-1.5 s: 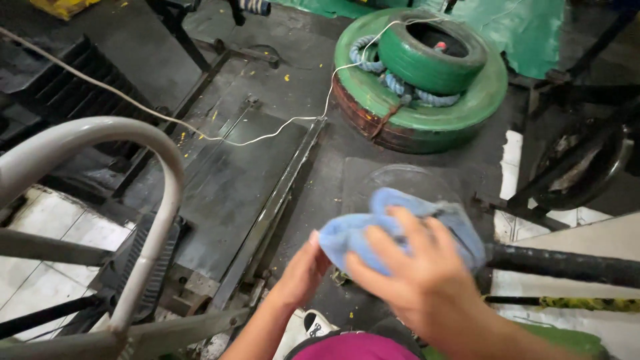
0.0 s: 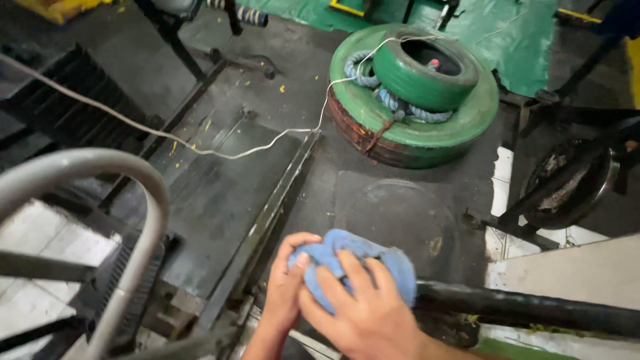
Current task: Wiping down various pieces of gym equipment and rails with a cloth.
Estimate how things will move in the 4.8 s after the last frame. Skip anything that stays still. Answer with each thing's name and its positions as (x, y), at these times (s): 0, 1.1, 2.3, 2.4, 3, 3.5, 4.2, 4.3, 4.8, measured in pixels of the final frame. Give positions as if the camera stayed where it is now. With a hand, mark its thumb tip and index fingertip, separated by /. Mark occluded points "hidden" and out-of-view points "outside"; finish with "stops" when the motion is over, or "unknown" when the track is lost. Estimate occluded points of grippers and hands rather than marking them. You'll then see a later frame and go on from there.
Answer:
blue cleaning cloth: (355, 265) (383, 344) (403, 269) (379, 275) (437, 272) (596, 340) outside outside (571, 350)
left hand: (302, 253)/(311, 235) (349, 338)/(378, 298) (398, 323)/(398, 274) (383, 312)/(383, 272) (415, 340)/(421, 273) outside/(598, 339) outside/(638, 352) outside/(568, 321) (513, 352)/(559, 337)
right hand: (321, 315)/(305, 280) outside/(416, 342) (387, 315)/(398, 302) (369, 312)/(380, 300) (396, 346)/(430, 329) (484, 356)/outside outside outside outside/(573, 358)

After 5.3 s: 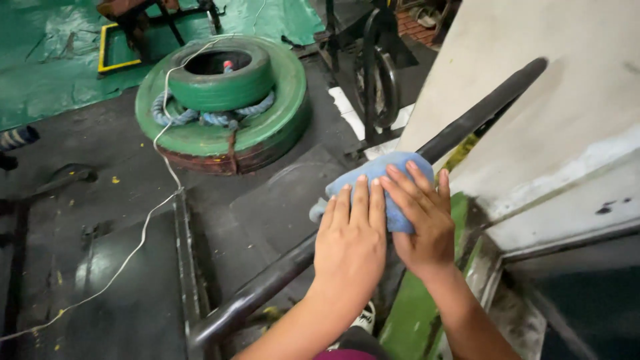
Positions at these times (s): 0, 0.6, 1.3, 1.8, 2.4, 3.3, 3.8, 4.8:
blue cleaning cloth: (385, 185) (453, 83) (454, 158) (457, 149) (479, 226) (293, 311) (246, 302) (291, 276)
left hand: (373, 221)/(370, 181) (475, 109)/(464, 76) (466, 182)/(457, 164) (453, 155)/(443, 144) (455, 242)/(457, 217) outside outside/(209, 318) (295, 306)/(258, 267)
right hand: (399, 210)/(384, 182) (471, 107)/(477, 82) (440, 191)/(440, 180) (440, 167)/(444, 152) (509, 235)/(487, 222) outside/(255, 299) outside/(217, 344) (304, 297)/(282, 252)

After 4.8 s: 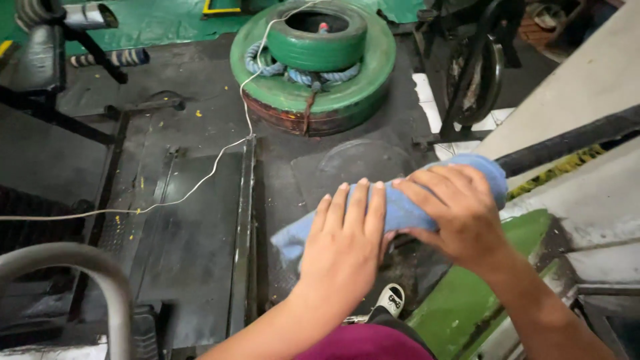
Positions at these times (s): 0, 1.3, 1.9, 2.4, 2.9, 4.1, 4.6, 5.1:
blue cleaning cloth: (398, 208) (495, 193) (388, 237) (368, 239) (392, 244) (340, 262) (269, 262) (267, 320)
left hand: (391, 235)/(375, 186) (469, 219)/(483, 170) (342, 272)/(339, 228) (360, 268)/(367, 255) (370, 257)/(384, 265) (318, 241)/(339, 249) (217, 261)/(242, 239) (224, 303)/(224, 295)
right hand: (398, 233)/(398, 184) (493, 217)/(504, 169) (343, 261)/(348, 223) (351, 282)/(343, 258) (386, 330)/(382, 322) (348, 323)/(340, 291) (279, 285)/(269, 269) (247, 311)/(246, 294)

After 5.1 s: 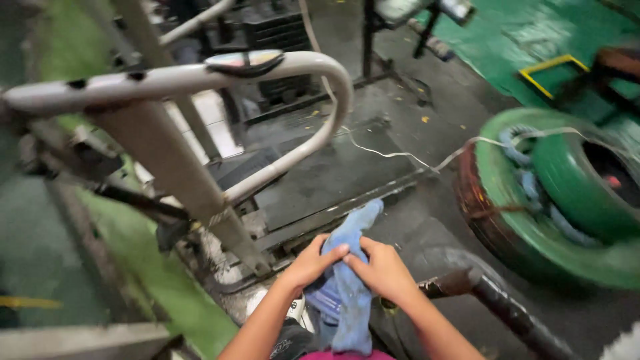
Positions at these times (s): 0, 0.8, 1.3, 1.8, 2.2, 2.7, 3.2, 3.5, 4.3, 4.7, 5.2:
blue cleaning cloth: (346, 280) (174, 230) (52, 161) (36, 157) (176, 70) (264, 76) (193, 104) (282, 67) (308, 83) (315, 118) (324, 137)
left hand: (335, 237)/(335, 232) (129, 221)/(62, 188) outside outside (92, 110)/(58, 80) (174, 126)/(144, 115) (176, 127)/(143, 120) (183, 114)/(152, 95) (294, 115)/(284, 71) (305, 152)/(304, 117) (308, 180)/(296, 146)
right hand: (347, 259)/(354, 249) (212, 216)/(202, 180) (79, 206)/(28, 128) (81, 186)/outside (190, 117)/(137, 65) (259, 92)/(259, 52) (194, 137)/(182, 93) (271, 78)/(289, 47) (306, 110)/(324, 79) (320, 146)/(330, 118) (312, 154)/(299, 139)

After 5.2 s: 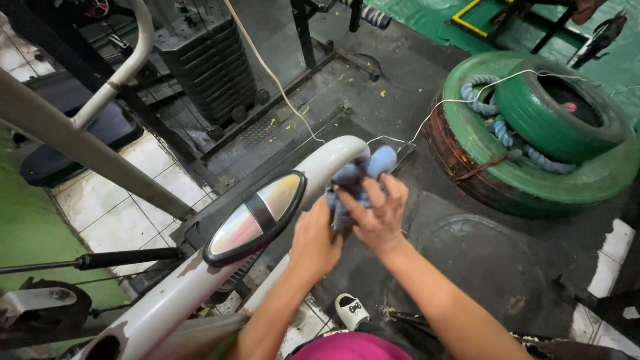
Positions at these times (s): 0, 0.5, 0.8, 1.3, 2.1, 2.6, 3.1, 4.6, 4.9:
blue cleaning cloth: (360, 180) (352, 166) (343, 176) (249, 252) outside outside outside outside outside
left hand: (342, 225)/(326, 187) (326, 229)/(307, 197) (323, 260)/(291, 210) (272, 305)/(269, 292) outside outside outside unknown
right hand: (348, 201)/(336, 191) (325, 207)/(315, 181) (322, 204)/(303, 183) (262, 281)/(240, 262) outside outside outside unknown

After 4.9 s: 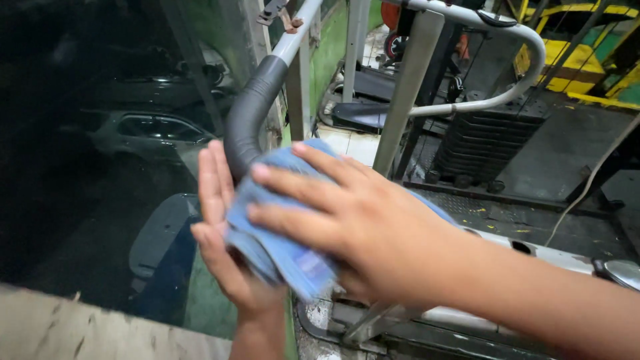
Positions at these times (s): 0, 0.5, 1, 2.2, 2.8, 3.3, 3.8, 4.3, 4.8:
blue cleaning cloth: (295, 220) (321, 216) (290, 44) (270, 124) (295, 168) (262, 96) (259, 96) (290, 94) (276, 96)
left hand: (194, 227)/(209, 149) (236, 236)/(234, 155) (287, 233)/(240, 157) (243, 174)/(226, 114) (248, 194)/(240, 139) (288, 159)/(228, 127) (272, 181)/(222, 140) (316, 190)/(235, 143) (322, 191)/(250, 127)
right hand: (321, 259)/(253, 207) (349, 270)/(277, 194) (293, 53)/(286, 21) (314, 167)/(260, 123) (332, 190)/(278, 151) (282, 119)/(270, 76) (276, 120)/(265, 85) (302, 122)/(292, 74) (293, 116)/(281, 72)

